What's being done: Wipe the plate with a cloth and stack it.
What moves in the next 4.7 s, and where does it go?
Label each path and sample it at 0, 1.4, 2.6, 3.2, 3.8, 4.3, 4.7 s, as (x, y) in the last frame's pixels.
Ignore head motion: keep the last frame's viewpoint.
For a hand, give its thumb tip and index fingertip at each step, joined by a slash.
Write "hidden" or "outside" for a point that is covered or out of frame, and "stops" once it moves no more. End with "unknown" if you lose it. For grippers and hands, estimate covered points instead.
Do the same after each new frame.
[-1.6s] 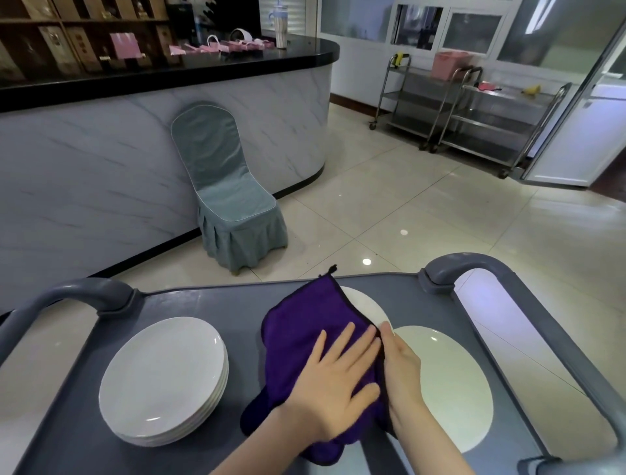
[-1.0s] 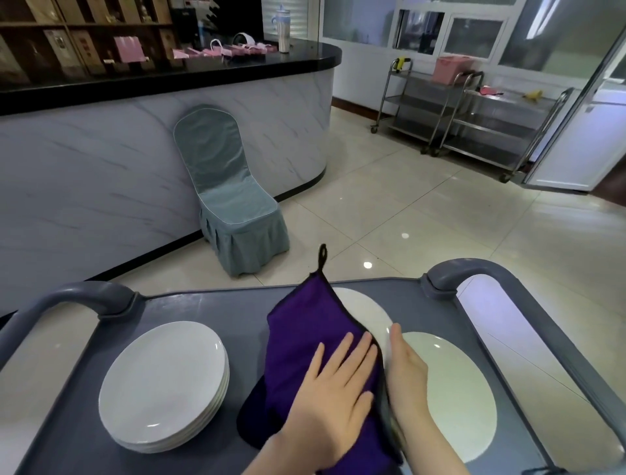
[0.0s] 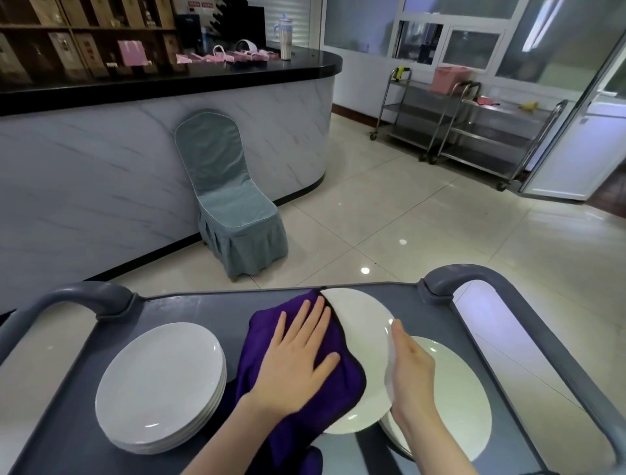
purple and gray cloth: (298, 384) (288, 378) (296, 375) (295, 364) (285, 381) (280, 388) (290, 384)
white plate: (347, 359) (352, 363) (345, 348) (345, 343) (343, 390) (340, 391) (341, 345)
left hand: (333, 350)/(326, 305) (301, 317)/(302, 338) (289, 318)/(296, 343) (292, 309)/(300, 330) (321, 321)/(312, 334) (304, 329)/(286, 353) (288, 325)/(295, 348)
right hand: (391, 321)/(377, 339) (395, 323)/(383, 329) (389, 308)/(382, 324) (386, 300)/(379, 319) (344, 319)/(353, 337) (368, 335)/(380, 365) (384, 301)/(382, 326)

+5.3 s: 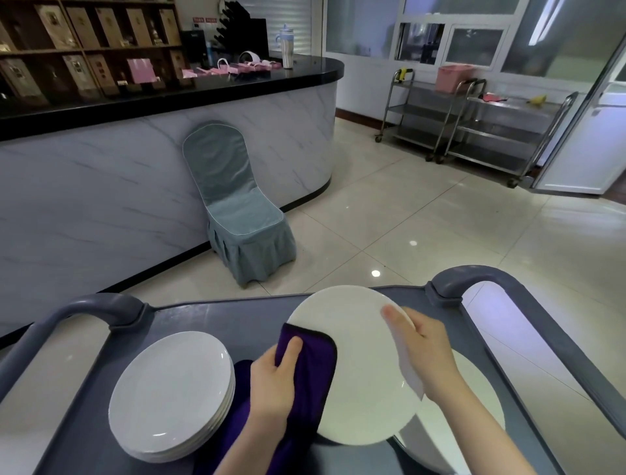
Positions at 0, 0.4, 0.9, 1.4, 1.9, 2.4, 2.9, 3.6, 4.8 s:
purple and gray cloth: (298, 397) (286, 393) (285, 386) (284, 387) (285, 385) (278, 402) (293, 393) (282, 390) (296, 393)
white plate: (354, 365) (361, 401) (322, 336) (343, 376) (353, 383) (356, 407) (320, 332) (318, 345) (322, 329)
left hand: (295, 335)/(295, 362) (329, 335)/(318, 354) (268, 320)/(276, 345) (288, 333)/(290, 359) (313, 324)/(306, 343) (324, 340)/(315, 356) (268, 329)/(281, 342) (259, 344)/(277, 363) (275, 333)/(284, 344)
right hand: (382, 308)/(393, 336) (359, 325)/(393, 342) (370, 319)/(368, 316) (364, 311)/(372, 336) (357, 312)/(367, 336) (340, 327)/(368, 346) (368, 324)/(357, 330) (360, 303)/(373, 335) (361, 323)/(355, 321)

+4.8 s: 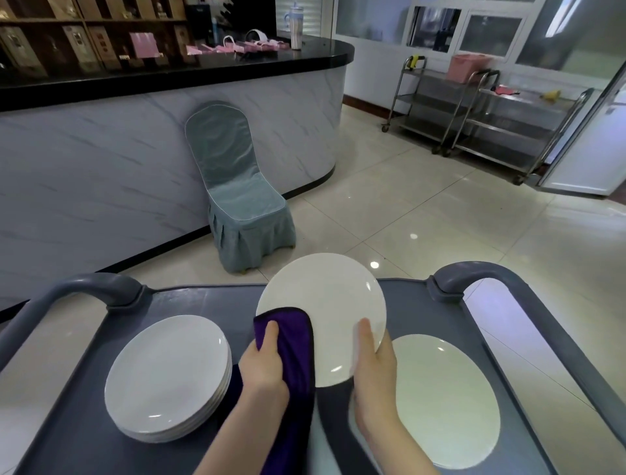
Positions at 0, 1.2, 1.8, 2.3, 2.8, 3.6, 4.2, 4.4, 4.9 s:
purple and gray cloth: (293, 382) (293, 342) (295, 354) (298, 358) (292, 358) (278, 370) (278, 374) (286, 372) (293, 367)
white plate: (322, 320) (360, 296) (367, 301) (383, 327) (378, 385) (371, 351) (364, 311) (359, 307) (360, 314)
left hand: (274, 322)/(282, 333) (358, 342)/(358, 291) (362, 346)/(356, 292) (367, 344)/(371, 291) (349, 355)/(363, 299) (326, 347)/(316, 297) (336, 362)/(316, 314) (355, 351)/(342, 303) (368, 379)/(359, 319)
right hand: (363, 316)/(357, 313) (369, 301)/(346, 306) (367, 310)/(345, 321) (376, 321)/(355, 324) (404, 328)/(381, 334) (405, 293)/(384, 299) (412, 281)/(393, 287) (392, 291)/(371, 308) (385, 306)/(359, 319)

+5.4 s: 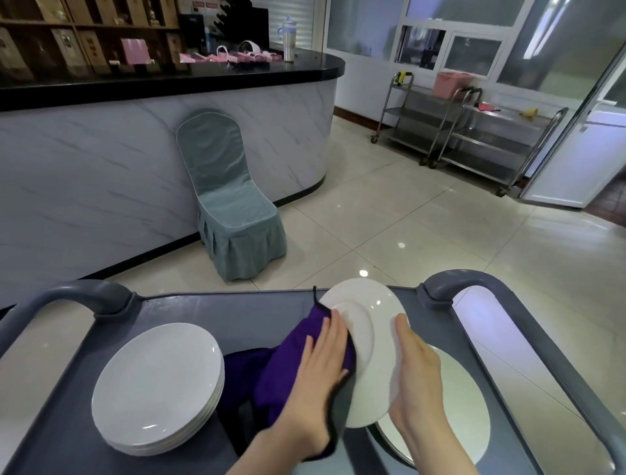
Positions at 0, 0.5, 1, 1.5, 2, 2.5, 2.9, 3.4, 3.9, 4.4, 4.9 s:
purple and gray cloth: (286, 377) (294, 377) (292, 389) (272, 405) stops
white plate: (362, 351) (368, 341) (356, 357) (265, 349) (194, 366) (163, 377) (161, 380) stops
white plate: (445, 406) (445, 406) (445, 406) (445, 406) (445, 406) (445, 406) (445, 406) (445, 406) (445, 406) (420, 406) (385, 387)
left hand: (343, 361)/(333, 308) (359, 378)/(364, 329) (339, 362)/(333, 319) (229, 328)/(240, 328) (137, 386)/(135, 363) (101, 399)/(103, 382) (94, 406)/(102, 385) (158, 382)/(166, 371) (377, 387)/(376, 379) (380, 386)/(376, 365) (336, 373)/(338, 352)
right hand: (392, 315)/(370, 328) (388, 326)/(367, 336) (382, 325)/(367, 348) (263, 385)/(257, 359) (244, 367)/(256, 340) (215, 377)/(214, 353) (213, 379)/(218, 355) (249, 364)/(241, 360) (437, 401)/(440, 394) (458, 409)/(470, 381) (421, 363)/(421, 358)

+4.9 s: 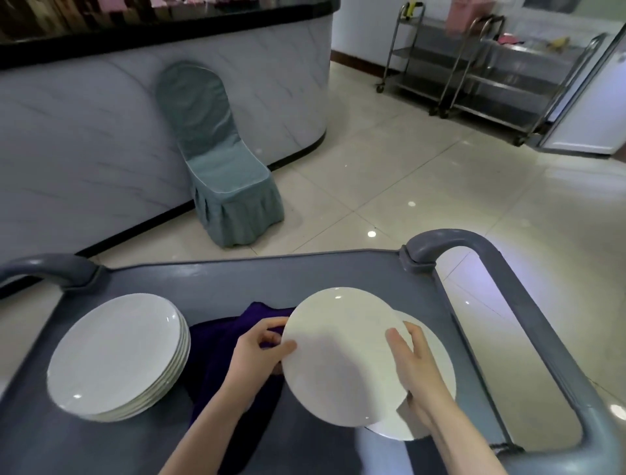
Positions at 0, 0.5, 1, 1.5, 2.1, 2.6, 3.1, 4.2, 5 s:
purple and gray cloth: (227, 367) (230, 387) (222, 375) (253, 348) (231, 337) (240, 347) (260, 369) (233, 369) (231, 375)
white plate: (347, 356) (306, 352) (297, 348) (295, 337) (293, 331) (287, 346) (287, 332) (292, 373) (309, 336)
left hand: (294, 343)/(295, 322) (211, 326)/(214, 313) (225, 294)/(217, 307) (290, 348)/(306, 346) (279, 319)/(290, 284) (291, 337)/(306, 298) (304, 385)/(327, 345) (306, 303)/(303, 278) (253, 291)/(253, 296)
right hand: (386, 332)/(387, 327) (340, 320)/(330, 326) (331, 313)/(320, 331) (336, 307)/(321, 331) (350, 298)/(333, 324) (348, 306)/(326, 330) (351, 302)/(325, 322) (310, 298)/(314, 339) (338, 278)/(338, 305)

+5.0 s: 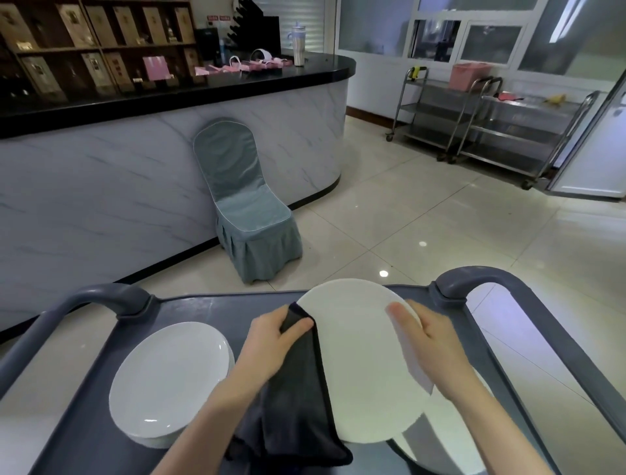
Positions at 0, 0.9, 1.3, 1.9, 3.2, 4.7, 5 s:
purple and gray cloth: (291, 397) (293, 395) (290, 406) (296, 394) (291, 409) (282, 383) (290, 399)
white plate: (362, 360) (356, 388) (353, 398) (335, 330) (348, 360) (334, 339) (354, 386)
left hand: (310, 318)/(311, 322) (321, 323)/(317, 334) (313, 336)/(309, 346) (279, 319)/(291, 331) (294, 329)/(289, 352) (276, 308)/(275, 332) (326, 321)/(326, 331)
right hand: (390, 306)/(391, 330) (363, 319)/(391, 342) (362, 334)/(384, 358) (391, 317)/(382, 332) (388, 308)/(403, 338) (375, 313)/(374, 311) (346, 323)/(364, 342)

